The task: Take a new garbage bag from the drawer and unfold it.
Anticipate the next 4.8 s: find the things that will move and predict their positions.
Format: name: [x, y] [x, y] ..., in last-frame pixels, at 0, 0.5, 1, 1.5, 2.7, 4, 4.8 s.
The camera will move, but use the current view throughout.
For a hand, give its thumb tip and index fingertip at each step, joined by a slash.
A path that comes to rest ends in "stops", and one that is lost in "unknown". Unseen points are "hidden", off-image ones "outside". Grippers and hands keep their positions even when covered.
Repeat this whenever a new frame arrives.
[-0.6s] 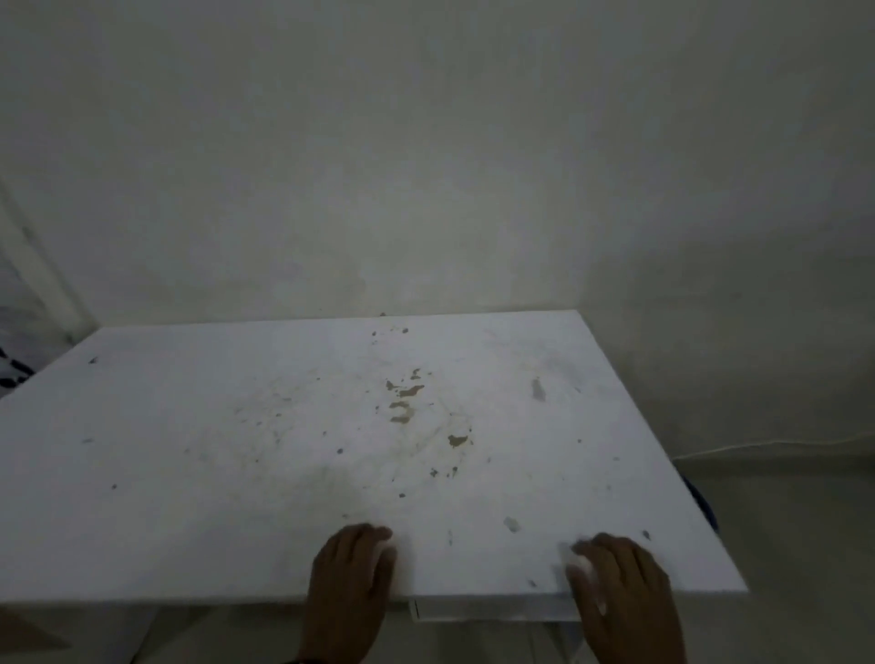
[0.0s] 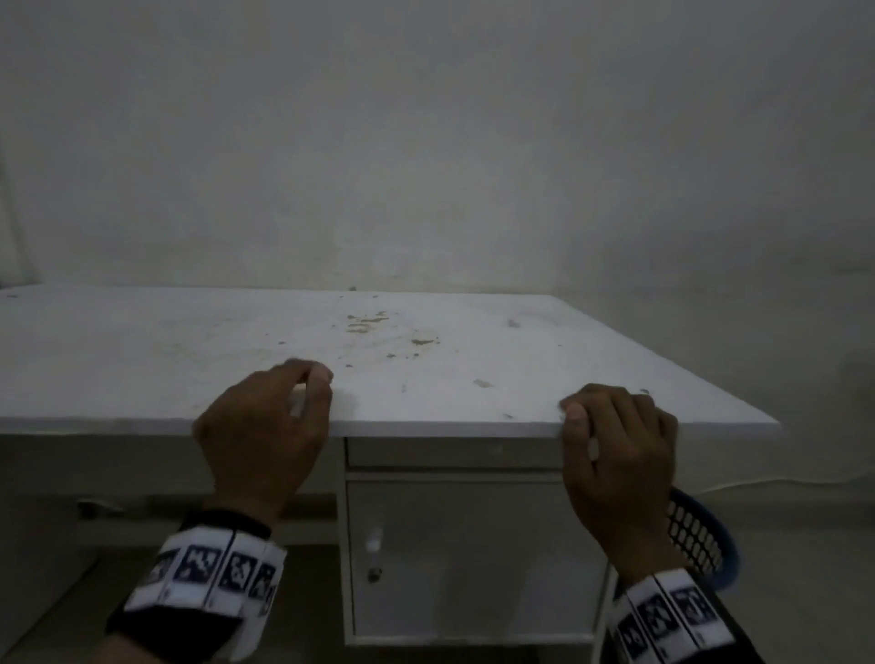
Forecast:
white desk drawer: [472, 453] [472, 453] [487, 459] [505, 521] [518, 571] [311, 547] [518, 565]
empty black garbage bag: hidden hidden hidden hidden [415, 482] outside outside
left hand: [319, 364]/[318, 380] [299, 345]/[297, 363] [303, 345]/[301, 374] [341, 384]/[329, 379] [353, 510]/[340, 413] [352, 512]/[344, 419] [352, 510]/[340, 423]
right hand: [583, 403]/[569, 410] [491, 473]/[494, 466] [495, 522]/[497, 492] [531, 481]/[534, 473] [458, 484]/[481, 448] [573, 542]/[679, 629] outside

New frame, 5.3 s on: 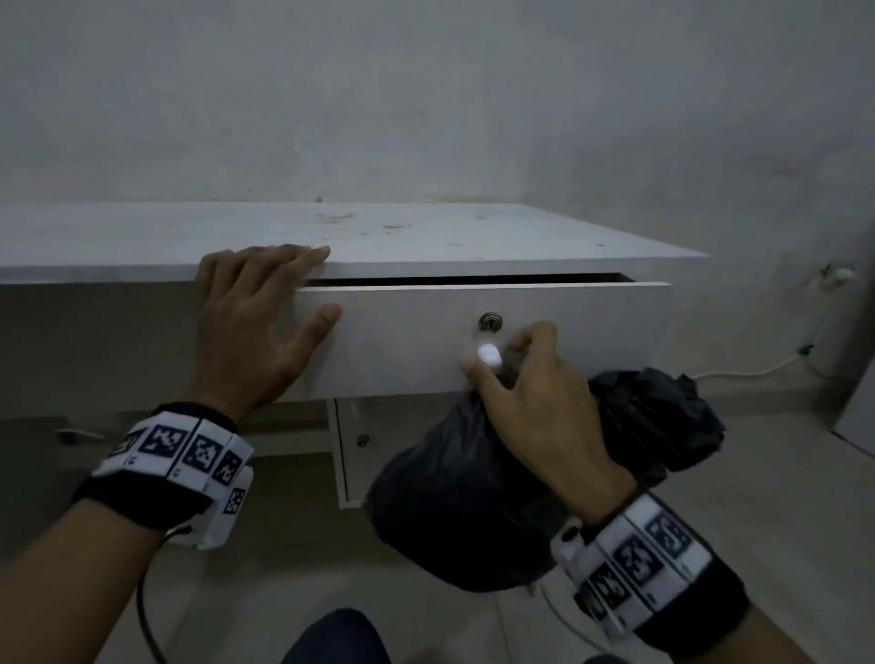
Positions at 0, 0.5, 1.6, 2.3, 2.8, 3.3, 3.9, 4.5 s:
white desk drawer: [484, 340] [464, 313] [461, 309] [423, 291] hidden hidden hidden hidden
empty black garbage bag: [513, 486] [500, 422] [468, 420] [518, 370] [513, 123] outside [347, 137] [324, 167]
left hand: [337, 305]/[316, 252] [338, 302]/[314, 252] [344, 296]/[318, 255] [341, 263]/[325, 249] [454, 69]/[424, 119] outside [266, 155]/[245, 160] [245, 163]/[237, 180]
right hand: [468, 357]/[512, 354] [457, 317]/[472, 335] [448, 305]/[458, 319] [531, 199]/[539, 250] [497, 18]/[517, 96] outside [376, 131]/[378, 145] [384, 172]/[397, 181]

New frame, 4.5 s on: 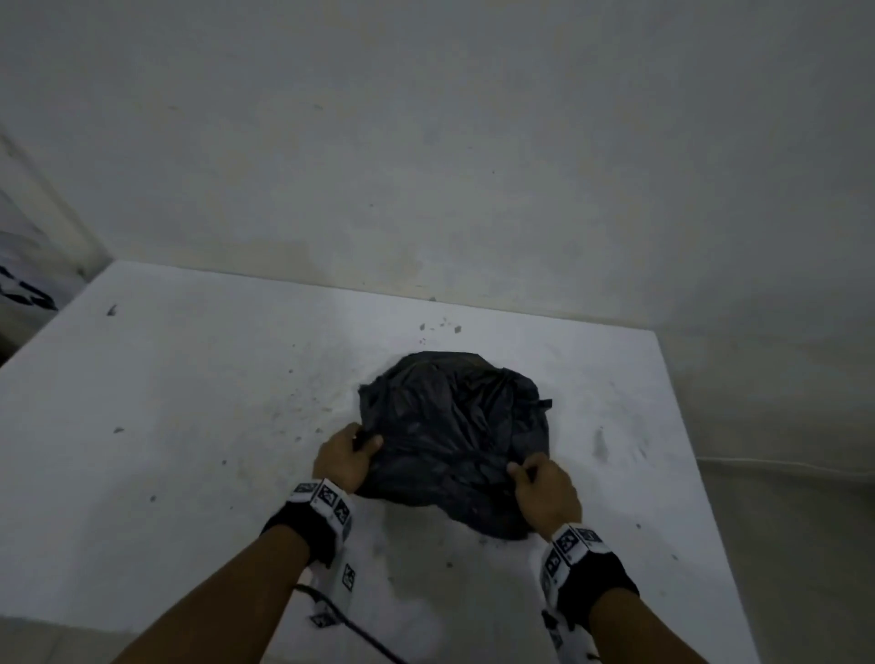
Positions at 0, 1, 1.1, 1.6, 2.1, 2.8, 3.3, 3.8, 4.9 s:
empty black garbage bag: [454, 438] [417, 414] [418, 417] [427, 408] [398, 419] [420, 412] [414, 425] [412, 398] [450, 397]
left hand: [381, 434]/[373, 444] [410, 419]/[388, 398] [411, 417]/[386, 400] [385, 375]/[386, 382] [296, 393]/[263, 382] [320, 434]/[319, 425] [322, 420]/[290, 439] [378, 406]/[390, 410] [392, 409]/[346, 365]
right hand: [512, 462]/[523, 476] [458, 431]/[495, 410] [452, 438]/[485, 422] [432, 403]/[433, 382] [405, 481]/[434, 432] [418, 506]/[433, 484] [474, 415]/[478, 420] [361, 435]/[389, 396] [543, 377]/[556, 386]

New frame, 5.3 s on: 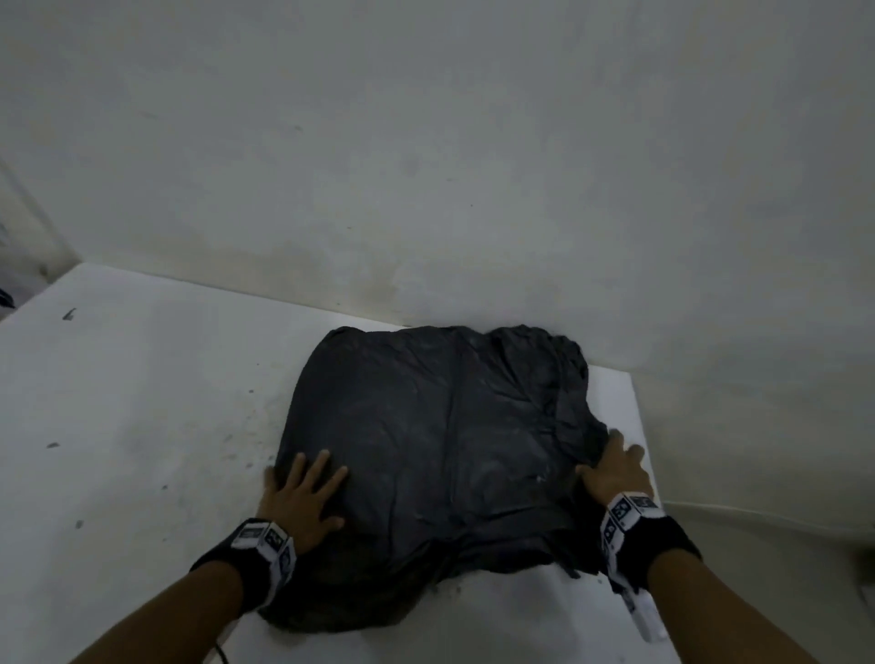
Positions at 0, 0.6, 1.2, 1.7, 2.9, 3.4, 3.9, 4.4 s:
empty black garbage bag: [437, 459] [437, 465] [424, 452] [378, 446] [365, 465] [376, 467] [359, 480] [404, 459]
left hand: [355, 518]/[342, 468] [321, 492]/[304, 465] [313, 521]/[318, 557] [338, 408]/[351, 416] [313, 373]/[333, 382] [349, 399]/[320, 388] [329, 442]/[332, 416] [351, 503]/[328, 458]
right hand: [575, 465]/[606, 435] [412, 550]/[440, 493] [377, 500]/[386, 516] [403, 413]/[382, 419] [404, 390]/[391, 382] [422, 399]/[410, 391] [474, 400]/[480, 404] [575, 437]/[577, 413]

